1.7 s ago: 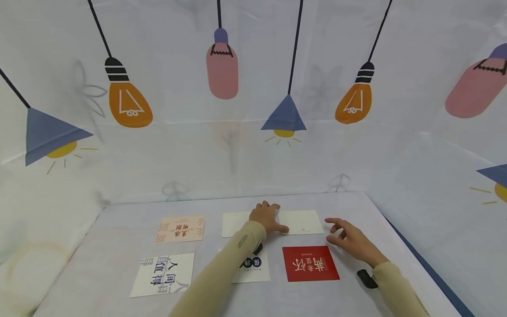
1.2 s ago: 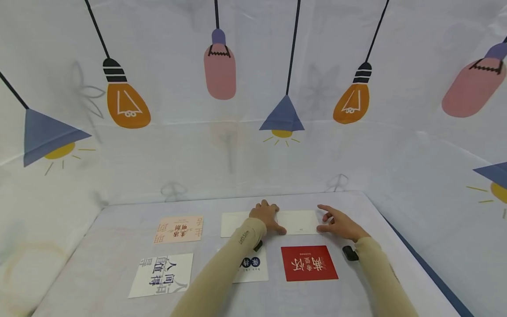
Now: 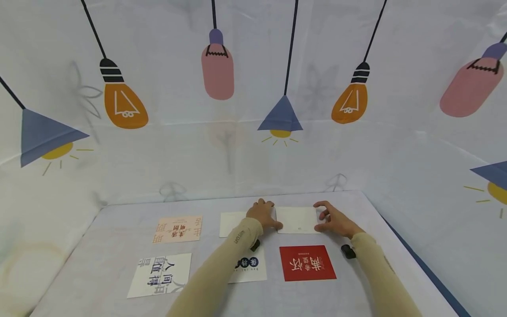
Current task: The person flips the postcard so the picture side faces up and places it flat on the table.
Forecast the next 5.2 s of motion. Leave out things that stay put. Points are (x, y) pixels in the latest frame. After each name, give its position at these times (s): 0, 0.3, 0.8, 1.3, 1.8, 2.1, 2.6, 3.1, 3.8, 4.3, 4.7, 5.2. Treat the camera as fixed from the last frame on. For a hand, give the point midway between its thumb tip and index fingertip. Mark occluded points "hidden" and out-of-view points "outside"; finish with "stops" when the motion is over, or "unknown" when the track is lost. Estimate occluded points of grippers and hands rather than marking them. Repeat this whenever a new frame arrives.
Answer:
left hand: (279, 218) (281, 214) (281, 213) (286, 213) (288, 214) (289, 215) (291, 215) (292, 224) (291, 228) (290, 229) stops
right hand: (318, 219) (320, 218) (323, 213) (321, 216) (323, 214) (323, 215) (323, 213) (323, 219) (322, 225) (321, 227) stops

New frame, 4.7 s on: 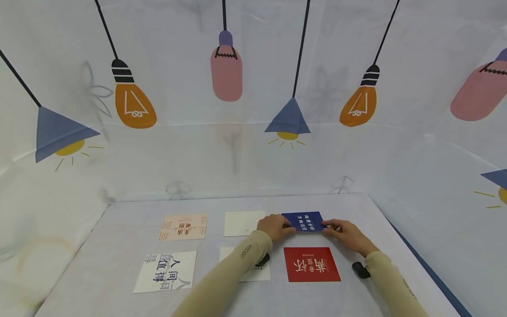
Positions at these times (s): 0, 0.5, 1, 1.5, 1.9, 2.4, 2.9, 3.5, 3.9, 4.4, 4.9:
left hand: (295, 233) (294, 233) (285, 224) (255, 218) (235, 217) (228, 222) (229, 225) (230, 223) (229, 219) stops
right hand: (325, 231) (326, 232) (324, 228) (317, 223) (309, 217) (290, 218) (272, 218) (263, 220) (264, 219) (264, 218) (266, 212)

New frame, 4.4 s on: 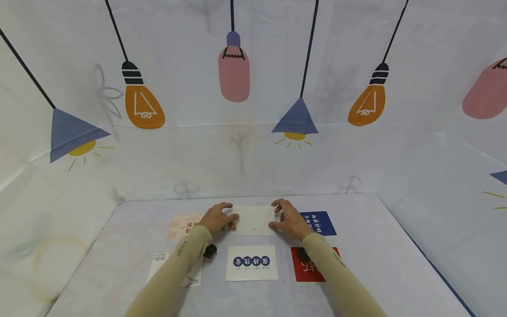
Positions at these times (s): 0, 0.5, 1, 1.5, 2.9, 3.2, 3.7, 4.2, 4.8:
left hand: (235, 212) (234, 215) (233, 216) (234, 217) (235, 225) (235, 230) (236, 232) (235, 231) (226, 213)
right hand: (271, 218) (273, 212) (269, 215) (270, 215) (268, 225) (267, 230) (268, 234) (268, 234) (275, 210)

